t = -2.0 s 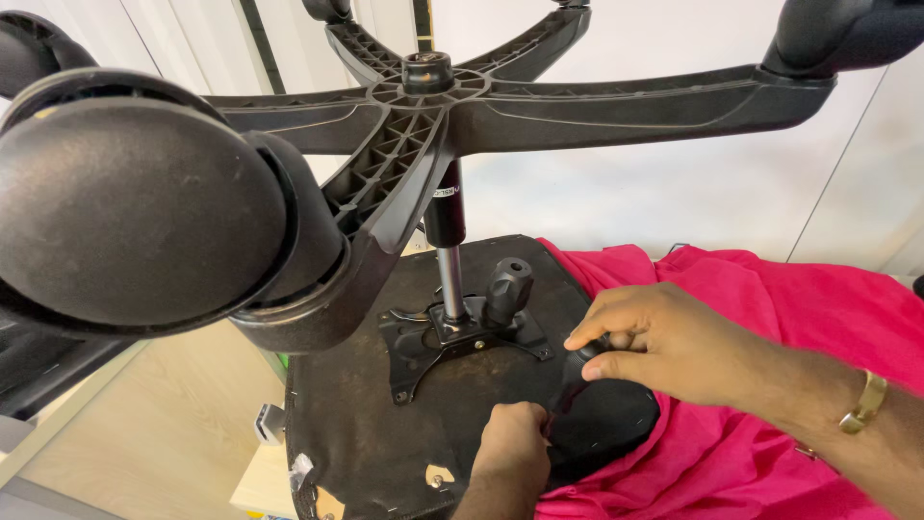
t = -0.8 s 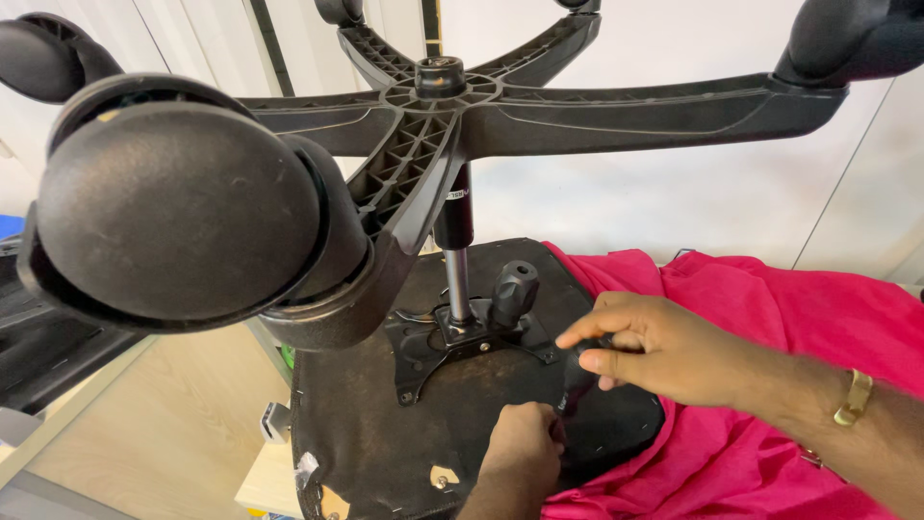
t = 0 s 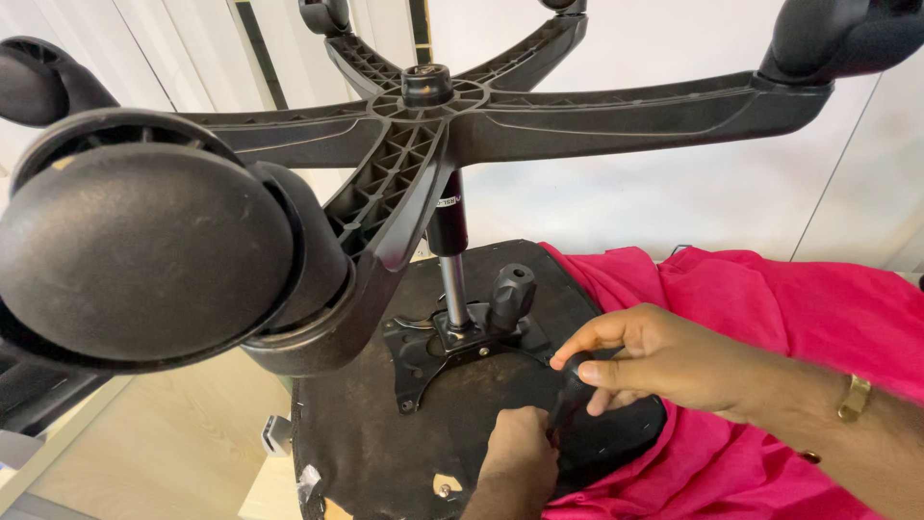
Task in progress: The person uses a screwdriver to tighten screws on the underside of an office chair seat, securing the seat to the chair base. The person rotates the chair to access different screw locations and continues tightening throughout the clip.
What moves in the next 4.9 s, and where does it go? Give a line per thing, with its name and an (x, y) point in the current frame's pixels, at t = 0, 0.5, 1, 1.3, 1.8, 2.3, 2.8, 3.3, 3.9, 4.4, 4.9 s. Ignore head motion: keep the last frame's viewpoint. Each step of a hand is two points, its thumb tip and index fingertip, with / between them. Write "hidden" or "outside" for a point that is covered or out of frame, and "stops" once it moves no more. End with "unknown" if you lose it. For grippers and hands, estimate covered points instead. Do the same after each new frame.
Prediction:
left hand: (551, 443)/(551, 443) (560, 446)/(554, 435) (562, 449)/(559, 440) (563, 459)/(557, 449) (546, 437)/(551, 434) (548, 455)/(550, 447) (554, 467)/(553, 425) (538, 448)/(544, 445) (554, 440)/(562, 433) (549, 443)/(554, 428) (552, 444)/(545, 413)
right hand: (581, 370)/(560, 366) (578, 367)/(561, 364) (582, 376)/(556, 370) (578, 372)/(565, 364) (586, 378)/(553, 358) (595, 395)/(562, 361) (580, 395)/(559, 362) (574, 371)/(563, 358) (557, 386)/(533, 371) (558, 378)/(544, 365) (559, 379)/(548, 361)

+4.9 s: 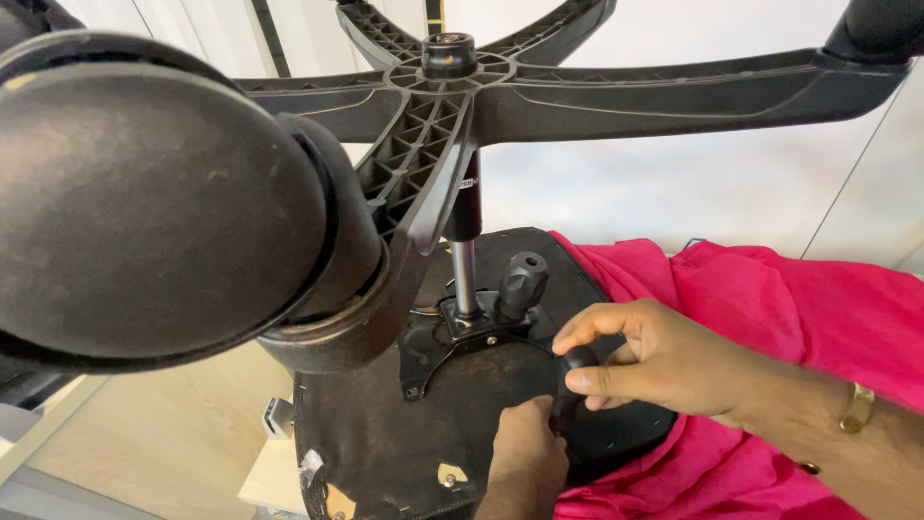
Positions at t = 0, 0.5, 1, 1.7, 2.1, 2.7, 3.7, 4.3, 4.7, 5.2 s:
black-handled screwdriver: (572, 386) (573, 392) (565, 391) (572, 393) (574, 388) (551, 395) (569, 401) (567, 399) stops
left hand: (556, 438)/(549, 406) (558, 442)/(556, 425) (549, 446)/(556, 423) (549, 432)/(561, 423) (564, 441)/(563, 411) (553, 437)/(558, 422) (552, 432)/(568, 415) (549, 444)/(556, 421) (554, 438)/(555, 426) (556, 424)/(561, 434)
right hand: (571, 374)/(558, 355) (569, 368)/(560, 358) (568, 378)/(542, 360) (568, 395)/(559, 372) (586, 366)/(553, 355) (584, 383)/(561, 368) (574, 390)/(546, 368) (561, 376)/(544, 368) (578, 396)/(540, 360) (579, 386)/(555, 351)

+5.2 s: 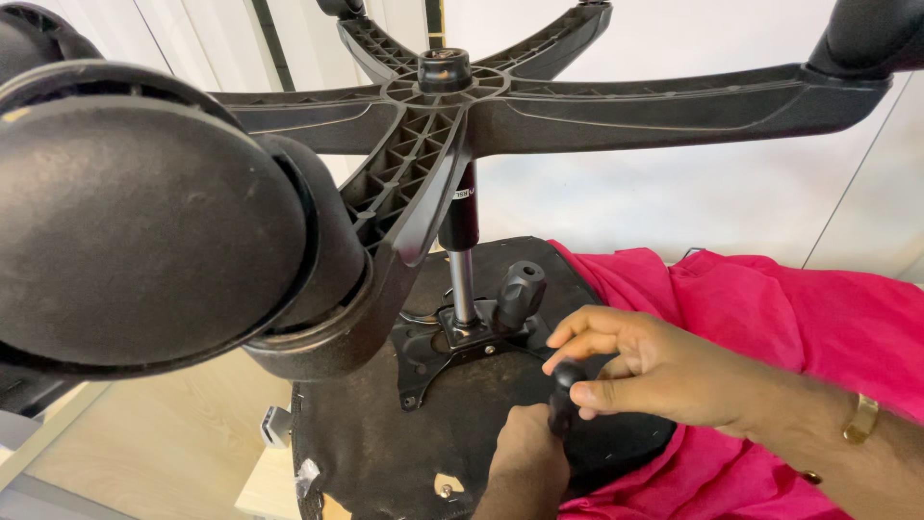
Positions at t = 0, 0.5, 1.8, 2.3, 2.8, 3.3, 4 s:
black-handled screwdriver: (563, 399) (578, 387) (576, 394) (580, 396) (582, 387) (576, 374) (575, 373)
left hand: (556, 430)/(560, 440) (559, 454)/(555, 441) (594, 456)/(576, 410) (587, 417)/(578, 392) (594, 401)/(563, 368) (599, 395)/(548, 337) (595, 392)/(548, 348)
right hand: (577, 393)/(553, 357) (580, 379)/(581, 351) (587, 397)/(573, 370) (595, 394)/(561, 371) (585, 411)/(553, 372) (565, 398)/(587, 358) (562, 407)/(577, 367)

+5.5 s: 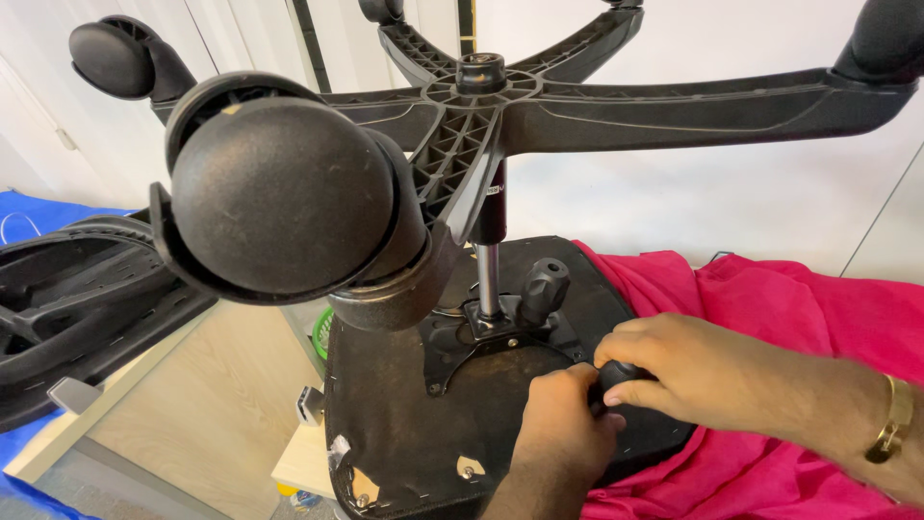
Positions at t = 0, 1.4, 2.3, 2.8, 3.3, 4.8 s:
black-handled screwdriver: (614, 383) (615, 398) (607, 396) (613, 405) (612, 397) (632, 394)
left hand: (619, 422)/(609, 394) (567, 469)/(552, 433) (581, 472)/(574, 442) stops
right hand: (614, 404)/(600, 374) (649, 397)/(622, 370) (633, 401)/(616, 382) (640, 406)/(616, 392) (633, 401)/(613, 373) (624, 381)/(642, 365)

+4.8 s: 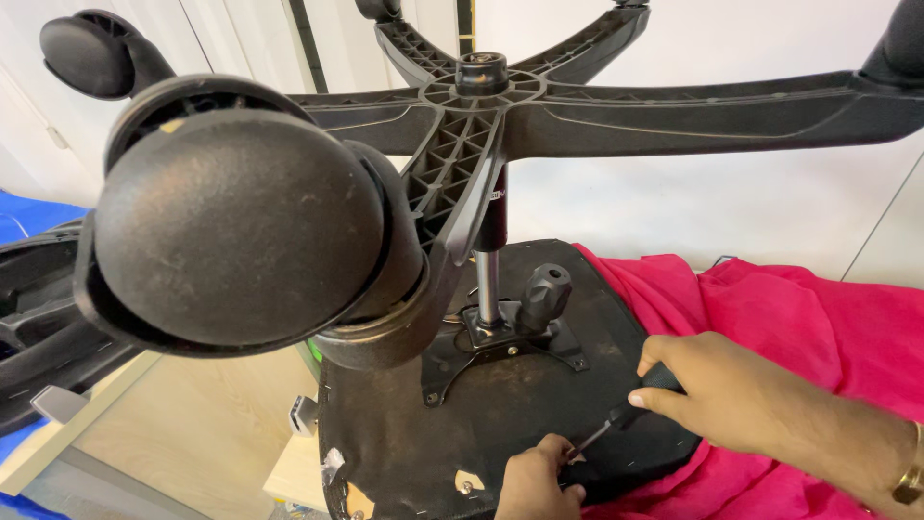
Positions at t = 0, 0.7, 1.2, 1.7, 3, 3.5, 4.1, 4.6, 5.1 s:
black-handled screwdriver: (632, 407) (761, 407) (818, 480) (911, 455) (912, 446) (840, 424) (848, 430) (875, 462) (852, 477)
small silver screw: hidden hidden hidden hidden (856, 477) (778, 473) (785, 478) (811, 513) outside
left hand: (578, 492)/(573, 456) (523, 479)/(527, 448) (506, 483)/(515, 454) (521, 493)/(512, 454) outside outside/(423, 506) outside (511, 434)/(553, 431) (486, 508)/outside
right hand: (625, 396)/(643, 379) (784, 426)/(775, 441) (802, 503)/outside (859, 484)/(860, 486) (855, 476)/(856, 496) (799, 471)/(810, 462) (808, 478)/(812, 470) (833, 510)/(841, 505) outside

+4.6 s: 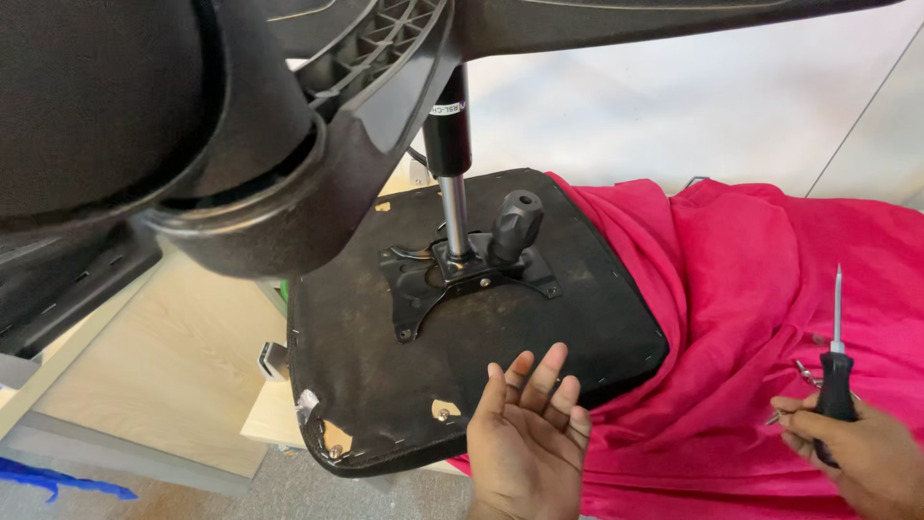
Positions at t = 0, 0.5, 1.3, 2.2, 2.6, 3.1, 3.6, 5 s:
black-handled screwdriver: (836, 370) (814, 384) (806, 352) (684, 278) (654, 308) (644, 307) (621, 309) (609, 333)
small silver screw: (774, 419) (766, 441) (754, 399) (652, 335) (633, 362) (621, 366) (601, 364) (539, 359)
left hand: (488, 363)/(530, 358) (472, 437)/(488, 468) unknown
right hand: (794, 415)/(802, 410) (773, 436)/(766, 428) (765, 403)/(776, 401) (656, 330)/(662, 329) (638, 363)/(643, 362) (629, 364)/(632, 365) (612, 362)/(624, 360) (614, 382)/(629, 382)

